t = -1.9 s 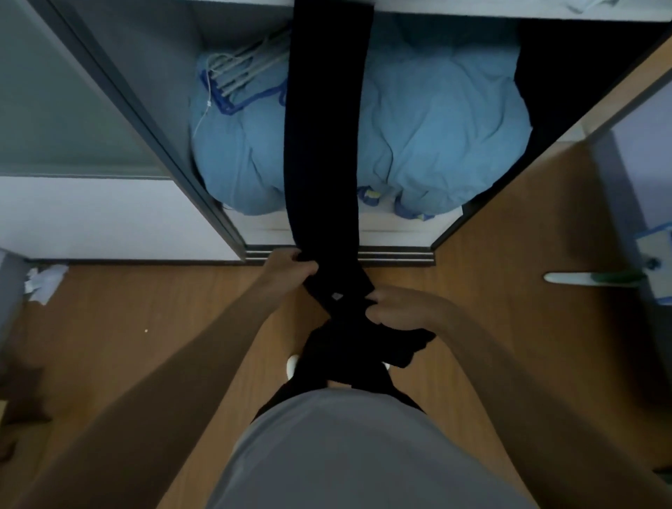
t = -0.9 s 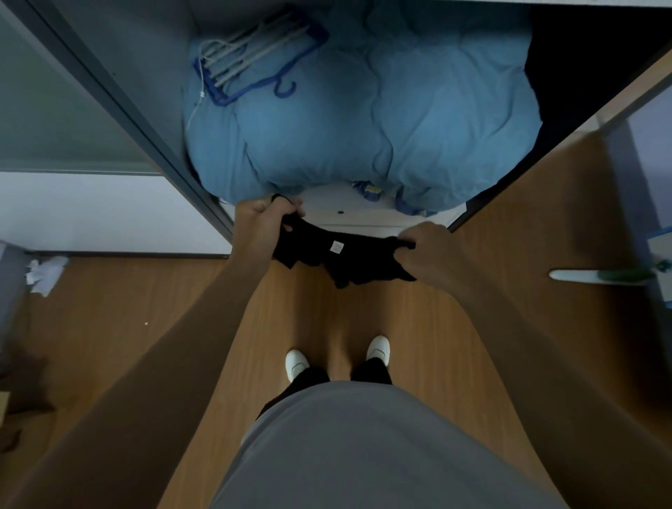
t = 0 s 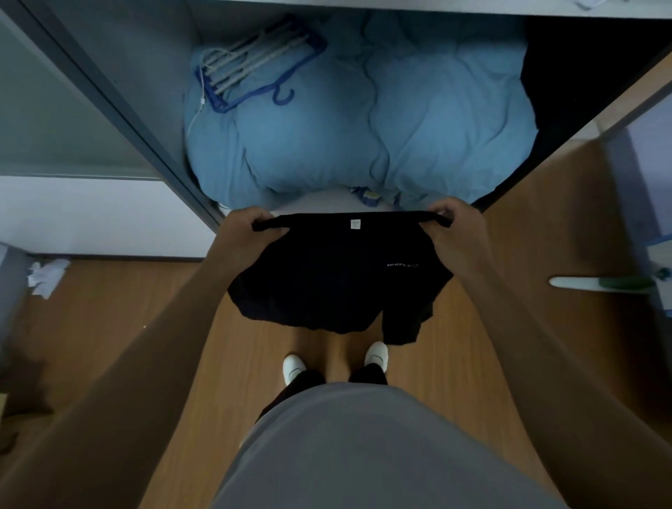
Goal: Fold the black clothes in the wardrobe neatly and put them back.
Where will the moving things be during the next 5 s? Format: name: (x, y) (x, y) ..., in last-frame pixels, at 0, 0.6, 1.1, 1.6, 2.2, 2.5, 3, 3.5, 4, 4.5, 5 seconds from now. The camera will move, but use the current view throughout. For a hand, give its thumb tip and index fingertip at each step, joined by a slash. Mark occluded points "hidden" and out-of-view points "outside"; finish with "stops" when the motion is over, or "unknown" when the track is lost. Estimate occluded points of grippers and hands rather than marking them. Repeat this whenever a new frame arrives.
black T-shirt: (341, 271) (347, 259) (349, 260) (345, 287) (336, 286) (339, 279) (330, 276) (326, 291) (343, 283) (325, 283) (347, 285)
left hand: (286, 227)/(277, 232) (339, 225)/(321, 245) (362, 249)/(356, 236) (360, 237)/(352, 248) (344, 244)/(339, 231) (328, 246)/(327, 251) (334, 230)/(329, 246) (314, 264)/(306, 267) (306, 253)/(291, 272) (307, 261)/(303, 265) (299, 283)/(303, 278)
right hand: (422, 219)/(423, 216) (371, 230)/(365, 243) (364, 221)/(358, 233) (373, 238)/(362, 232) (359, 235)/(371, 246) (356, 233)/(366, 244) (346, 239)/(346, 240) (344, 243)/(360, 248) (386, 248)/(374, 256) (328, 236)/(342, 249) (323, 236)/(322, 240)

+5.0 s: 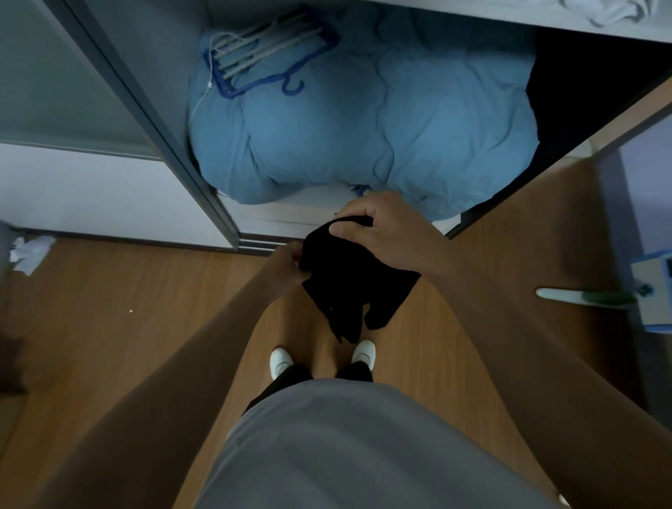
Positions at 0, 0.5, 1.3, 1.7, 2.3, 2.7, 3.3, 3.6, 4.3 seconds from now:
black T-shirt: (350, 276) (340, 282) (334, 275) (345, 282) (350, 266) (345, 243) (338, 219) (324, 245) (320, 243)
left hand: (300, 273)/(305, 267) (258, 242)/(277, 233) (268, 230)/(287, 226) (313, 243)/(319, 237) (336, 240)/(347, 239) (329, 218)/(334, 228) (311, 202)/(311, 202) (300, 183)/(292, 190) (282, 161)/(305, 180)
right hand: (333, 224)/(330, 229) (383, 246)/(355, 254) (330, 251)/(336, 260) (332, 238)/(338, 245) (324, 215)/(346, 227) (339, 221)/(354, 218) (395, 165)/(379, 168) (355, 221)/(351, 238) (349, 228)/(345, 222)

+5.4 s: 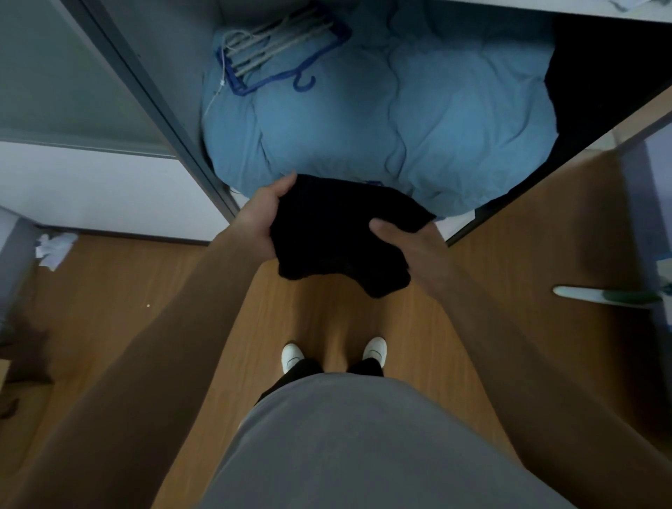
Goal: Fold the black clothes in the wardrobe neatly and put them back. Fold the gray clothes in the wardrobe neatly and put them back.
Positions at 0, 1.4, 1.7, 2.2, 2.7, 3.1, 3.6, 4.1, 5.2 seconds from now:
black T-shirt: (341, 231) (347, 220) (345, 220) (342, 228) (364, 217) (295, 221) (265, 155) outside outside
left hand: (303, 174)/(318, 191) (292, 200)/(317, 170) (292, 185)/(298, 184) (289, 151)/(302, 171) (316, 189)/(322, 189) (235, 142)/(239, 164) (187, 170)/(192, 99) outside outside
right hand: (371, 221)/(373, 207) (375, 203)/(384, 199) (372, 210)/(401, 208) (375, 202)/(391, 204) (451, 142)/(402, 158) (347, 190)/(366, 152) (309, 107)/(290, 76) outside outside

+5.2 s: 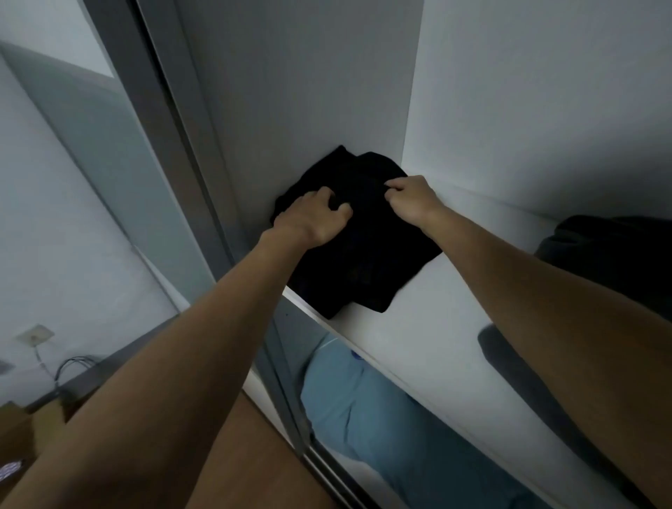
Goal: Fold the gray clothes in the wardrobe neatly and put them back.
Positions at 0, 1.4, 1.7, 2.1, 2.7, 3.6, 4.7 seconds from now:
gray drawstring sweatpants: (598, 278) (626, 338) (644, 355) (601, 373) (558, 475) outside outside
left hand: (352, 202)/(332, 193) (632, 274)/(625, 310) (632, 322)/(655, 306) (541, 443)/(541, 440) (474, 405)/(494, 403) outside outside
right hand: (389, 196)/(379, 192) outside (664, 441)/(640, 427) (612, 387)/(638, 375) outside outside outside

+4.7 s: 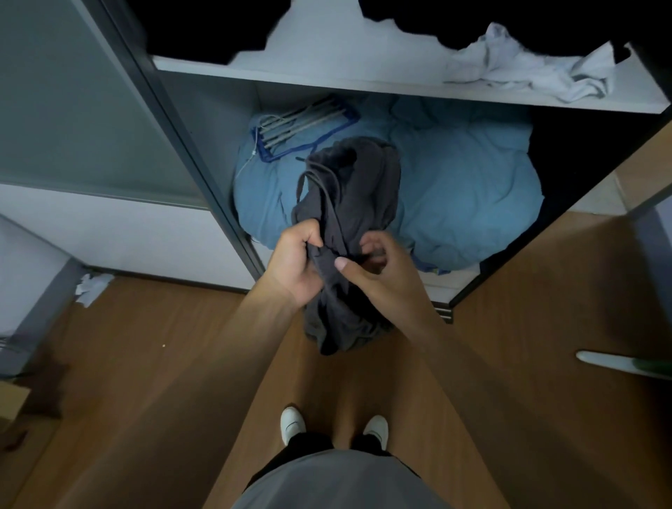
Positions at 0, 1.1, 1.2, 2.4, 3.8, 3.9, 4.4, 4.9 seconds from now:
gray drawstring sweatpants: (346, 241) (296, 260) (298, 267) (307, 311) (333, 284) (335, 279) (316, 267) (323, 258)
left hand: (328, 247)/(351, 218) (266, 233)/(288, 206) (255, 242)/(269, 219) (328, 260)/(332, 255) (307, 244)/(317, 246) (307, 232)/(321, 227) (307, 211)/(318, 205) (300, 228)/(296, 204)
right hand: (340, 260)/(355, 249) (307, 261)/(323, 233) (319, 279)/(336, 240) (311, 307)/(306, 273) (362, 224)/(370, 229) (373, 240)/(380, 238) (327, 280)/(344, 270) (370, 227)/(364, 207)

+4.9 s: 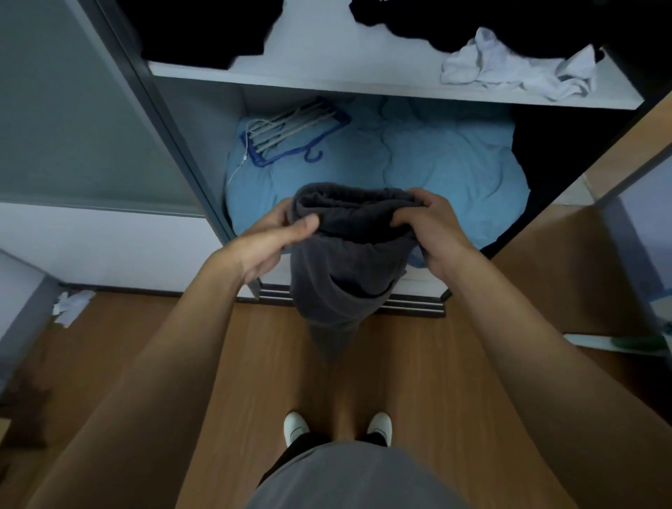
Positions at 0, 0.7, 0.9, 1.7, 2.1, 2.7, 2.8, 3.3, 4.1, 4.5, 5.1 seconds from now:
gray drawstring sweatpants: (346, 257) (377, 267) (371, 265) (356, 281) (375, 282) (372, 279) (379, 267) (362, 291) (376, 266) (364, 267) (346, 293)
left hand: (326, 228)/(312, 205) (369, 207)/(364, 198) (360, 222)/(353, 213) (314, 230)/(327, 241) (352, 218)/(370, 226) (347, 263)/(348, 257) (344, 241)/(354, 240) (313, 236)/(343, 250) (333, 213)/(340, 220) (331, 215)/(336, 220) (318, 246)/(322, 249)
right hand: (391, 224)/(385, 205) (403, 234)/(399, 226) (405, 217)/(407, 208) (396, 219)/(389, 228) (427, 220)/(400, 233) (409, 202)/(397, 214) (427, 199)/(403, 217) (390, 229)/(379, 232) (434, 217)/(405, 217) (404, 237)/(397, 232) (380, 263)/(370, 250)

